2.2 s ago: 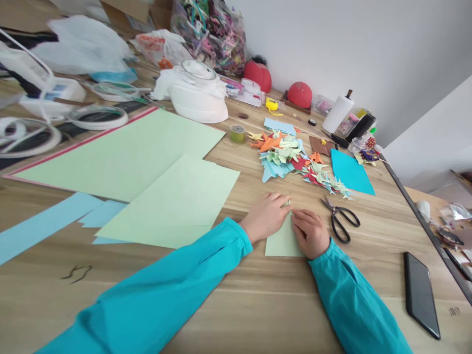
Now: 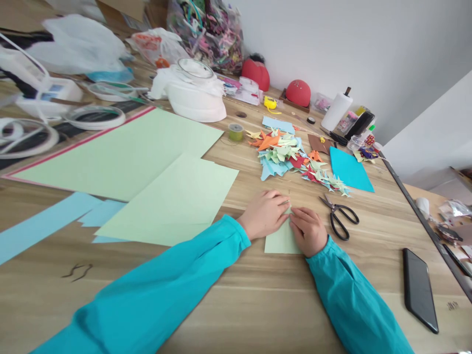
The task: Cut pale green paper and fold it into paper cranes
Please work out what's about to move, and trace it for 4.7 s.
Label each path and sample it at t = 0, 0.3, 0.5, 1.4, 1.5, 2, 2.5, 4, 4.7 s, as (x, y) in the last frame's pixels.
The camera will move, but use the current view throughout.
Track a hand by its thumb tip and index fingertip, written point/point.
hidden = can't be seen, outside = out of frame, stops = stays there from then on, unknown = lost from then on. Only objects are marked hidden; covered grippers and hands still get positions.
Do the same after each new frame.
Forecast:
right hand: (292, 221)/(285, 218) (291, 222)/(285, 217) (292, 222)/(285, 217) (291, 222)/(284, 211) (292, 223)/(283, 211) (294, 245)/(296, 231) (290, 229)/(293, 214) (281, 225)/(289, 207) (281, 226)/(289, 206)

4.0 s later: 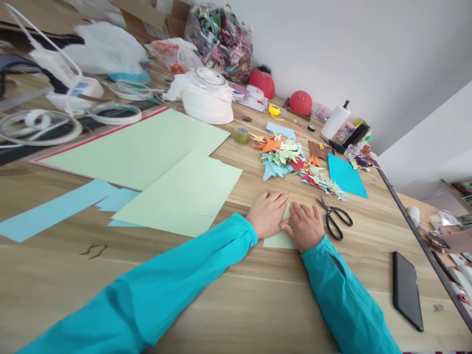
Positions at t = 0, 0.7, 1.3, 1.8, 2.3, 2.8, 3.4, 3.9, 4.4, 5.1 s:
left hand: (290, 217)/(290, 202) (289, 217)/(290, 201) (286, 208)/(290, 200) (287, 215)/(289, 199) (288, 215)/(288, 201) (288, 217)/(284, 211) (287, 217)/(285, 210) (290, 216)/(287, 207) (286, 212)/(289, 206) (281, 203)/(284, 200)
right hand: (279, 223)/(288, 207) (279, 224)/(287, 206) (286, 258)/(295, 233) (287, 248)/(295, 227) (283, 220)/(289, 206) (279, 217)/(287, 203) (279, 217)/(286, 200) (283, 232)/(291, 213) (296, 273)/(300, 245) (289, 209)/(284, 207)

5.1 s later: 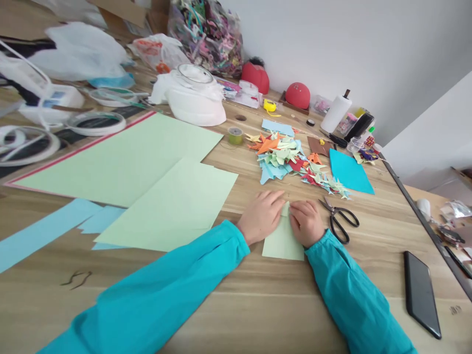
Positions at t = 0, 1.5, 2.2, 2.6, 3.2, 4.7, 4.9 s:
left hand: (281, 207)/(285, 204) (278, 214)/(277, 213) (283, 218)/(289, 214) (283, 220)/(289, 214) (283, 221)/(289, 215) stops

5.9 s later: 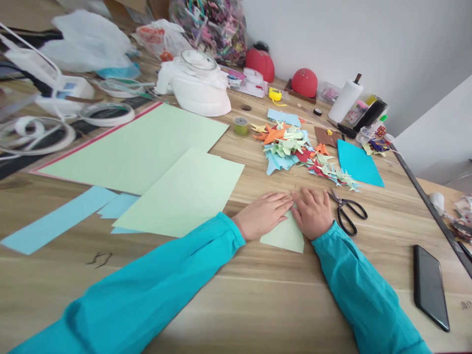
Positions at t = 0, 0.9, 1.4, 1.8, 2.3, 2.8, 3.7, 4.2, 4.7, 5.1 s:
left hand: (287, 218)/(293, 203) (287, 217)/(293, 204) (287, 215)/(292, 206) (269, 227)/(284, 221) (258, 246)/(272, 238) (282, 205)/(290, 201) (289, 209)/(290, 205) (286, 209)/(292, 204) stops

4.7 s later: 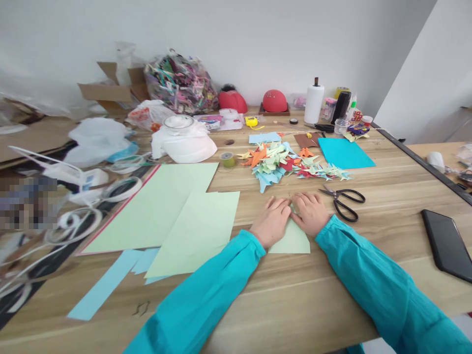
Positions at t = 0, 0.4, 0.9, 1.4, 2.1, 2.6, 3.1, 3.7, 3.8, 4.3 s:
pale green folded paper: (291, 235) (292, 235) (291, 235) (291, 233) (293, 226) (294, 238) (295, 242) (294, 244) stops
left hand: (286, 215)/(291, 212) (286, 215)/(291, 212) (285, 216)/(289, 216) (274, 234)/(282, 232) (295, 217)/(288, 217) (305, 217)/(299, 230) stops
right hand: (291, 212)/(292, 199) (290, 213)/(290, 202) (290, 213)/(290, 205) (290, 213)/(290, 203) (292, 206)/(295, 195) (292, 211)/(292, 214) (299, 201)/(295, 206) (298, 205)/(296, 207) (298, 204)/(297, 207) (295, 206)/(294, 212)

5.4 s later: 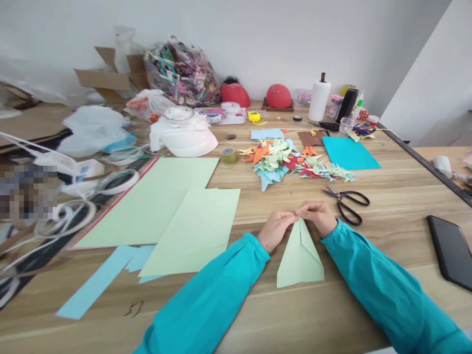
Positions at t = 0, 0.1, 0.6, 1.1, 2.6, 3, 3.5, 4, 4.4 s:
pale green folded paper: (300, 256) (300, 256) (301, 250) (298, 253) (303, 251) (303, 258) (305, 253) (307, 254) (301, 244)
left hand: (299, 218)/(289, 228) (298, 218)/(288, 228) (299, 219)/(290, 229) (297, 222)/(290, 232) (300, 210)/(298, 216) (303, 214)/(296, 219) (299, 210)/(295, 214) (302, 211)/(294, 217) (294, 205)/(288, 211)
right hand: (294, 213)/(297, 216) (294, 213)/(298, 216) (297, 209)/(301, 212) (309, 195)/(310, 203) (293, 215)/(304, 219) (288, 224)/(302, 223) (294, 215)/(301, 218) (294, 216)/(302, 223) (298, 217)/(303, 224)

